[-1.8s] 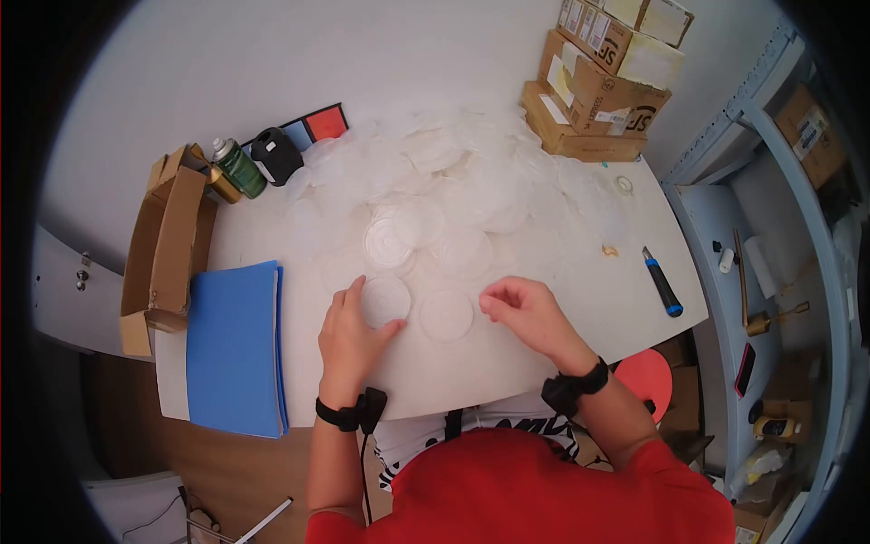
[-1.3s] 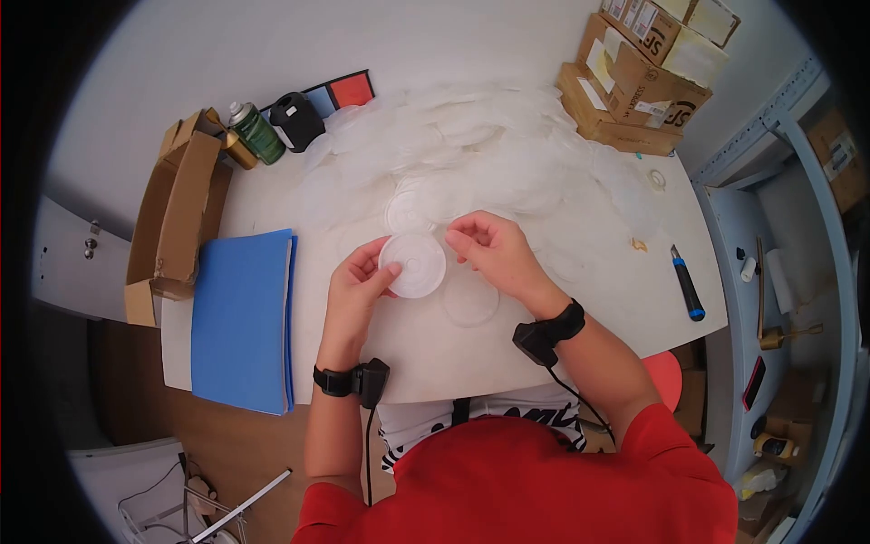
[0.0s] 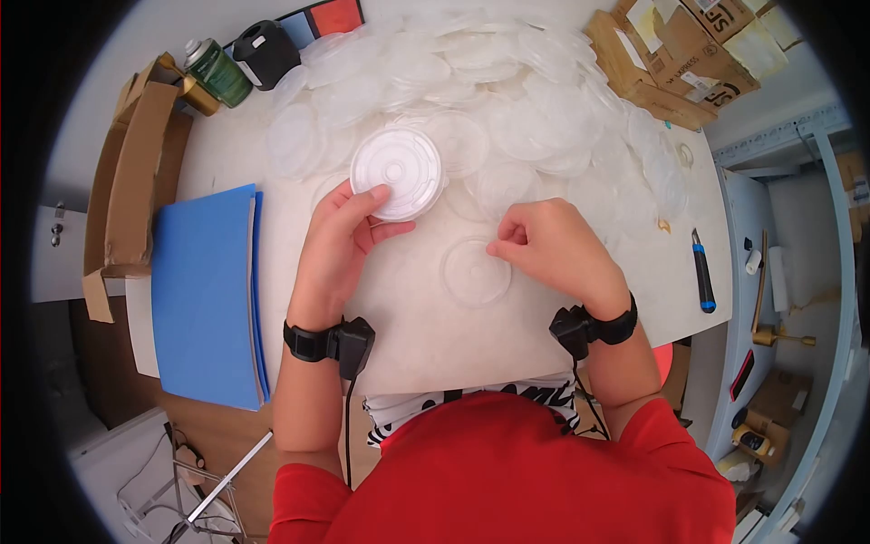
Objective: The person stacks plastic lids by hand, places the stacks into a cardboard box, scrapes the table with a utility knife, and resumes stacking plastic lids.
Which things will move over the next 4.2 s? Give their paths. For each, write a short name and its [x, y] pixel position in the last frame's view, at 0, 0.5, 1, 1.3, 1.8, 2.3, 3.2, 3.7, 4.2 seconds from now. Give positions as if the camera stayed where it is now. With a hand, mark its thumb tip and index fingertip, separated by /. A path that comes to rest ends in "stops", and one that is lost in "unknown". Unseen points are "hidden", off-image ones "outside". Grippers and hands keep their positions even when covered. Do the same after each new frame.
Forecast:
stack of translucent plastic lids: [396, 174] [401, 172] [434, 195] [453, 219] [463, 222] [463, 225] [470, 229] [467, 223] [448, 220]
clear plastic lid: [477, 271] [483, 275] [465, 233] [466, 227] [466, 223] [463, 225] hidden hidden hidden
clear plastic lid: hidden hidden hidden hidden hidden hidden hidden [529, 129] [558, 121]
left hand: [380, 183]/[397, 171] [395, 189]/[403, 172] [417, 205]/[424, 195] [421, 206]/[441, 204] [432, 206]/[449, 204] [458, 243]/[458, 208] [457, 242]/[462, 213] [444, 219]/[459, 213] [433, 215]/[439, 204]
right hand: [499, 248]/[511, 245] [511, 246]/[511, 248] [510, 213]/[513, 211] [510, 207]/[512, 205] [510, 204]/[511, 203] [505, 206]/[508, 203] [502, 206]/[490, 195] [552, 157]/[543, 156] [593, 132]/[588, 131]

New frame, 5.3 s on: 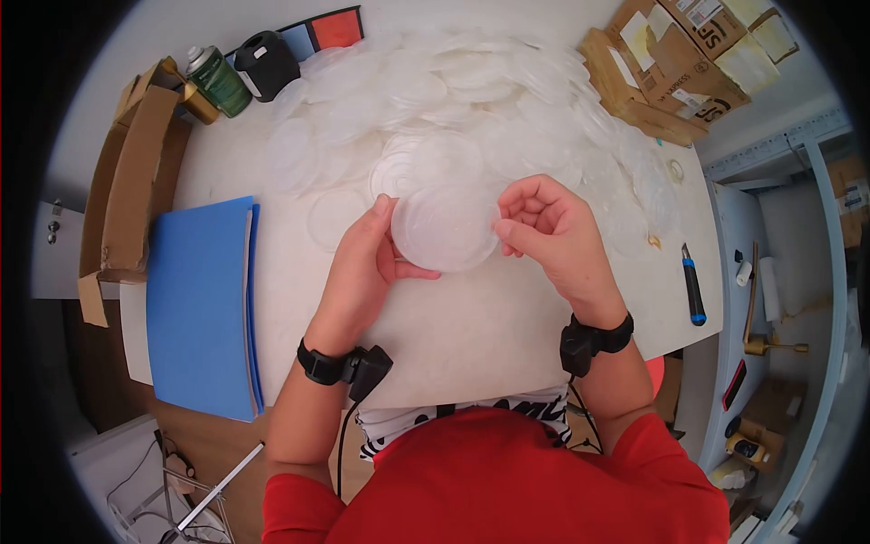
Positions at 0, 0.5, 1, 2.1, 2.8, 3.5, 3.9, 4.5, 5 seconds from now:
stack of translucent plastic lids: [440, 230] [449, 230] [452, 235] [443, 222] [428, 218] [434, 224] [433, 220] [437, 210] [433, 213]
clear plastic lid: hidden hidden hidden hidden [512, 148] [516, 146] [499, 156] [438, 200] [436, 207]
left hand: [392, 196]/[431, 200] [441, 243]/[441, 214] [445, 247]/[448, 219] [436, 239]/[441, 218] [415, 220]/[427, 202] [420, 229]/[431, 203] [415, 222]/[428, 202] [387, 207]/[421, 189] [411, 218]/[422, 194]
right hand: [503, 223]/[505, 205] [492, 220]/[492, 203] [495, 218]/[489, 190] [483, 229]/[477, 202] [545, 175]/[545, 163] [542, 171]/[542, 164] [528, 192]/[529, 184] [466, 248]/[465, 242] [458, 256]/[458, 250]

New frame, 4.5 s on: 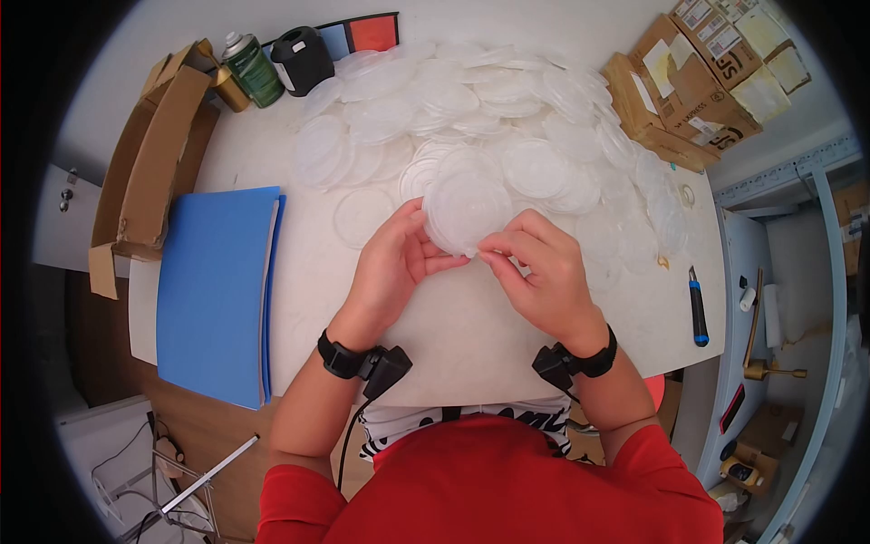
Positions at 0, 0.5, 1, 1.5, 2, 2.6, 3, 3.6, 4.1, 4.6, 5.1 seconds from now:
stack of translucent plastic lids: [465, 216] [462, 218] [481, 230] [490, 237] [466, 242] [419, 202] [434, 213] [447, 213] [468, 219] [466, 221] [480, 235]
clear plastic lid: [531, 225] [531, 225] [531, 225] [531, 225] [531, 225] [531, 225] [522, 225] [495, 216] [476, 216] [476, 219] hidden
left hand: [419, 209]/[450, 195] [442, 221]/[452, 200] [459, 235]/[469, 209] [468, 251]/[475, 218] [461, 239]/[466, 224] [402, 192]/[417, 185] [419, 202]/[433, 194] [434, 222]/[440, 191] [432, 215]/[444, 194] [455, 228]/[452, 198] [466, 236]/[469, 205]
right hand: [491, 254]/[492, 248] [482, 261]/[484, 255] [524, 212]/[523, 192] [523, 220]/[509, 208] [514, 222]/[508, 216] [549, 226]/[558, 219] [545, 231]/[554, 225] [524, 215]/[525, 197] [505, 226]/[514, 212] [507, 223]/[521, 211] [519, 221]/[508, 202]

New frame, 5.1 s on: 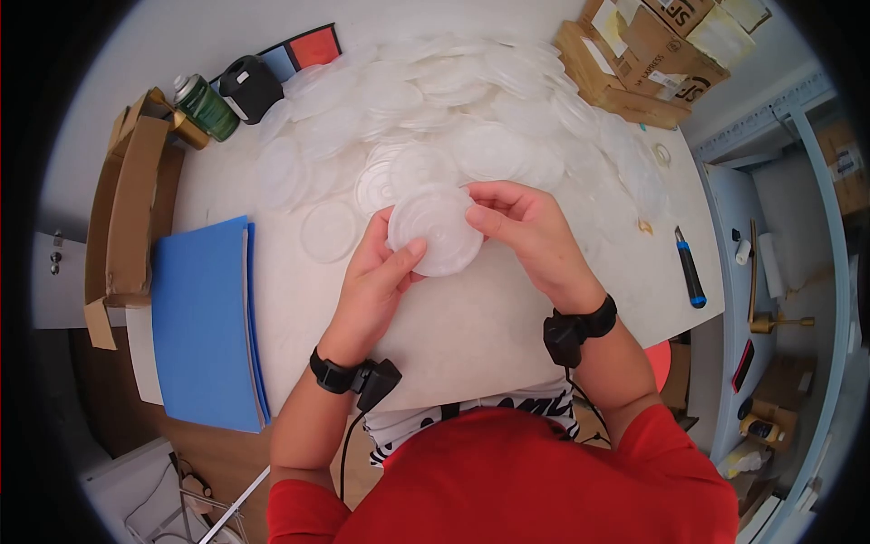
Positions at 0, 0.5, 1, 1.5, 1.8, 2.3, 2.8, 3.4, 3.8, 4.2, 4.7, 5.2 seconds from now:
stack of translucent plastic lids: [435, 231] [444, 223] [428, 215] [425, 230] [409, 221] [425, 231] [425, 231] [424, 226] [415, 218] [411, 219] [428, 227] [435, 230]
clear plastic lid: hidden hidden hidden [486, 150] [486, 150] [486, 150] [483, 149] [475, 155] [423, 210] [422, 213] [432, 219] hidden
left hand: [418, 235]/[421, 202] [435, 254]/[429, 209] [421, 242]/[418, 201] [403, 224]/[416, 206] [393, 217]/[406, 201] [401, 225]/[415, 209] [407, 228]/[416, 211] [400, 223]/[412, 209] [365, 211]/[401, 194] [383, 213]/[405, 199] [400, 228]/[412, 201] [409, 236]/[415, 206]
right hand: [469, 210]/[460, 192] [480, 203]/[470, 185] [459, 231]/[451, 193] [455, 247]/[442, 211] [475, 214]/[477, 178] [500, 191]/[499, 167] [502, 183]/[497, 169] [491, 196]/[493, 186] [450, 253]/[445, 245] [448, 254]/[444, 247] [462, 215]/[464, 175] [466, 219]/[459, 188]

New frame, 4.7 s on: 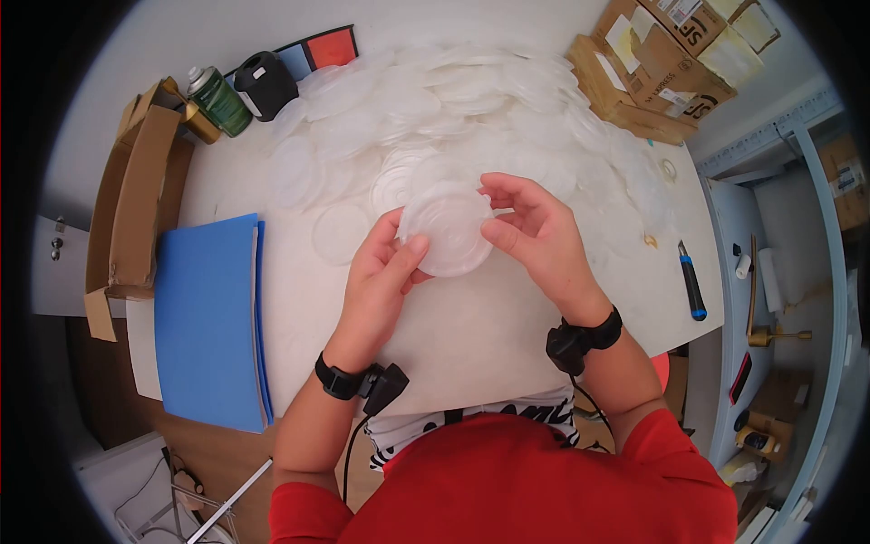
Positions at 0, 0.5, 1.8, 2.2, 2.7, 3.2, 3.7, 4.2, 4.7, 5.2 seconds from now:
stack of translucent plastic lids: [446, 234] [453, 236] [354, 196] [364, 197] [417, 223] [425, 231] [427, 233] [430, 234] [430, 237] [446, 239]
clear plastic lid: hidden hidden [441, 188] [437, 180] [424, 226] [426, 231] hidden hidden hidden hidden
left hand: [420, 233]/[430, 207] [429, 242]/[433, 212] [335, 199]/[348, 179] [340, 201]/[357, 183] [356, 196]/[412, 194] [395, 211]/[420, 204] [427, 237]/[425, 207] [430, 242]/[428, 206] [428, 238]/[430, 208] [434, 245]/[440, 221]
right hand: [481, 224]/[483, 184] [485, 227]/[477, 197] [451, 223]/[463, 155] [442, 214]/[448, 146] [451, 263]/[424, 189] [459, 266]/[419, 199] [461, 274]/[424, 204] [464, 272]/[419, 214] [468, 274]/[417, 216] [477, 219]/[469, 187]

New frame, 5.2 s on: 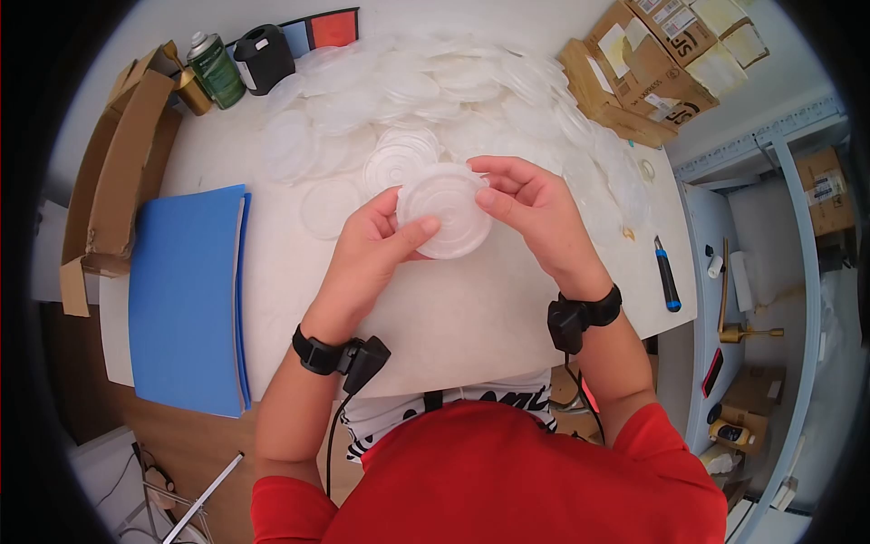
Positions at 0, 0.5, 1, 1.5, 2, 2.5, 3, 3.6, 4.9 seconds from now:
stack of translucent plastic lids: [444, 212] [437, 206] [380, 182] [327, 162] [327, 161] [370, 172] [401, 183] [409, 180] [375, 179]
clear plastic lid: [404, 160] [404, 160] [402, 167] [400, 173] [396, 169] [419, 159] [395, 181] hidden hidden
left hand: [435, 216]/[439, 195] [427, 209]/[431, 189] [348, 168]/[367, 162] [298, 157]/[321, 147] [306, 164]/[321, 150] [326, 154]/[367, 149] [337, 159]/[399, 160] [386, 181]/[401, 168] [364, 171]/[378, 157]
right hand: [478, 193]/[469, 165] [475, 208]/[470, 167] [474, 210]/[469, 180] [416, 207]/[427, 146] [398, 206]/[392, 145] [434, 203]/[435, 116] [428, 222]/[406, 145] [453, 168]/[465, 135] [509, 180]/[521, 158]

